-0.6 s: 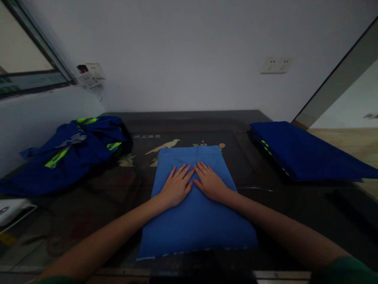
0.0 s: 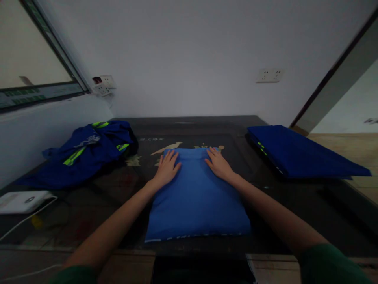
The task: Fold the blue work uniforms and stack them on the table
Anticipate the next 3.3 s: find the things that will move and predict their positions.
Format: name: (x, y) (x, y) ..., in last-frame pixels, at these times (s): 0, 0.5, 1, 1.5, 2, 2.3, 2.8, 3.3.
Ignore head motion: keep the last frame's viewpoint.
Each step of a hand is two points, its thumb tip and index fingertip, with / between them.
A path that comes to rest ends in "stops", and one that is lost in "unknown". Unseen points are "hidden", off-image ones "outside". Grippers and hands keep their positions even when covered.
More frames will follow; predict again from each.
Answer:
left hand: (180, 164)/(178, 155) (178, 163)/(175, 154) (180, 207)/(184, 190) (197, 217)/(199, 199) (162, 238)/(166, 212) (167, 237)/(175, 227) (168, 265)/(172, 262) (192, 233)/(199, 219)
right hand: (206, 161)/(207, 152) (214, 159)/(215, 150) (214, 203)/(213, 185) (203, 215)/(202, 196) (240, 221)/(236, 203) (210, 241)/(200, 226) (206, 253)/(191, 236) (214, 256)/(199, 243)

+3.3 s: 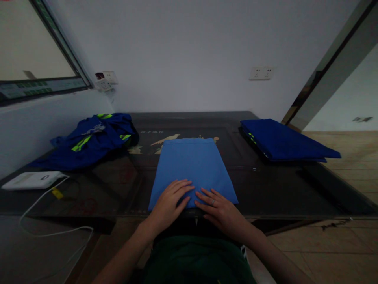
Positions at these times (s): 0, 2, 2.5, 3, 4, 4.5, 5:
folded light blue uniform: (191, 170) (189, 173) (254, 142) (291, 137) (283, 142) (278, 139) (278, 139)
left hand: (187, 197)/(193, 188) (174, 144)/(175, 140) (227, 113)/(227, 108) (258, 121)/(257, 118) (258, 137)/(259, 132) (166, 126)/(168, 121) (103, 144)/(93, 140)
right hand: (205, 215)/(193, 206) (213, 171)/(212, 159) (282, 136)/(279, 128) (321, 128)/(316, 128) (309, 137)/(306, 135) (270, 141)/(268, 138) (222, 164)/(217, 162)

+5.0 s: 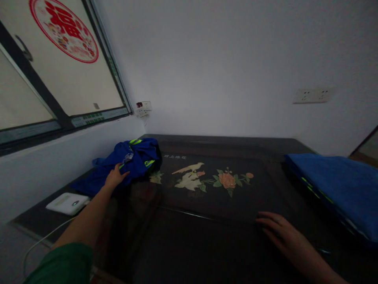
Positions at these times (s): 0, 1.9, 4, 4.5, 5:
dark blue shirt with reflective stripe: (124, 164) (220, 259) hidden hidden hidden
left hand: (129, 170)/(122, 165) (193, 223)/(199, 196) unknown
right hand: (264, 229)/(255, 221) (270, 273)/(270, 242) unknown

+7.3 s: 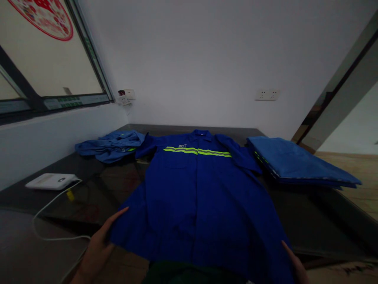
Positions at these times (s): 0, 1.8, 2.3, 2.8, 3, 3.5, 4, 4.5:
dark blue shirt with reflective stripe: (197, 185) (201, 119) (201, 171) (198, 177) stops
left hand: (123, 229)/(127, 208) (112, 125)/(116, 114) (121, 212)/(134, 195) unknown

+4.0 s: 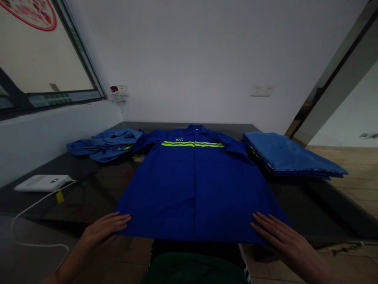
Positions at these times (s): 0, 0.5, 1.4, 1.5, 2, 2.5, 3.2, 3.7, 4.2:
left hand: (119, 230)/(129, 226) (112, 238)/(122, 233) (191, 158)/(191, 151) (189, 159)/(189, 152) (189, 164)/(190, 157) (142, 144)/(143, 142) (143, 142)/(140, 144) (129, 136)/(124, 135) unknown
right hand: (268, 239)/(253, 225) (278, 243)/(257, 233) (202, 167)/(201, 159) (203, 168)/(202, 160) (205, 175)/(202, 165) (197, 170)/(194, 163) (170, 157)/(168, 153) (156, 148)/(159, 142) (147, 155)/(147, 148)

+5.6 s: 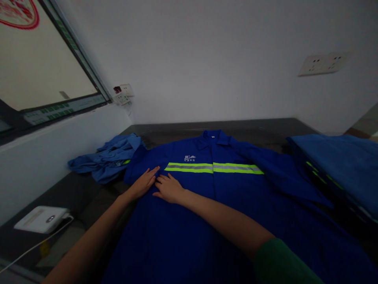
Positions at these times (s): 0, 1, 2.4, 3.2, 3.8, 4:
left hand: (155, 177)/(161, 169) (156, 177)/(155, 178) (158, 185)/(164, 175) (198, 138)/(205, 139) (208, 138)/(208, 134) (204, 134)/(206, 131)
right hand: (153, 194)/(155, 184) (165, 174)/(160, 170) (168, 175)/(162, 172) (224, 136)/(219, 136) (217, 138)/(215, 135) (205, 140)/(209, 141)

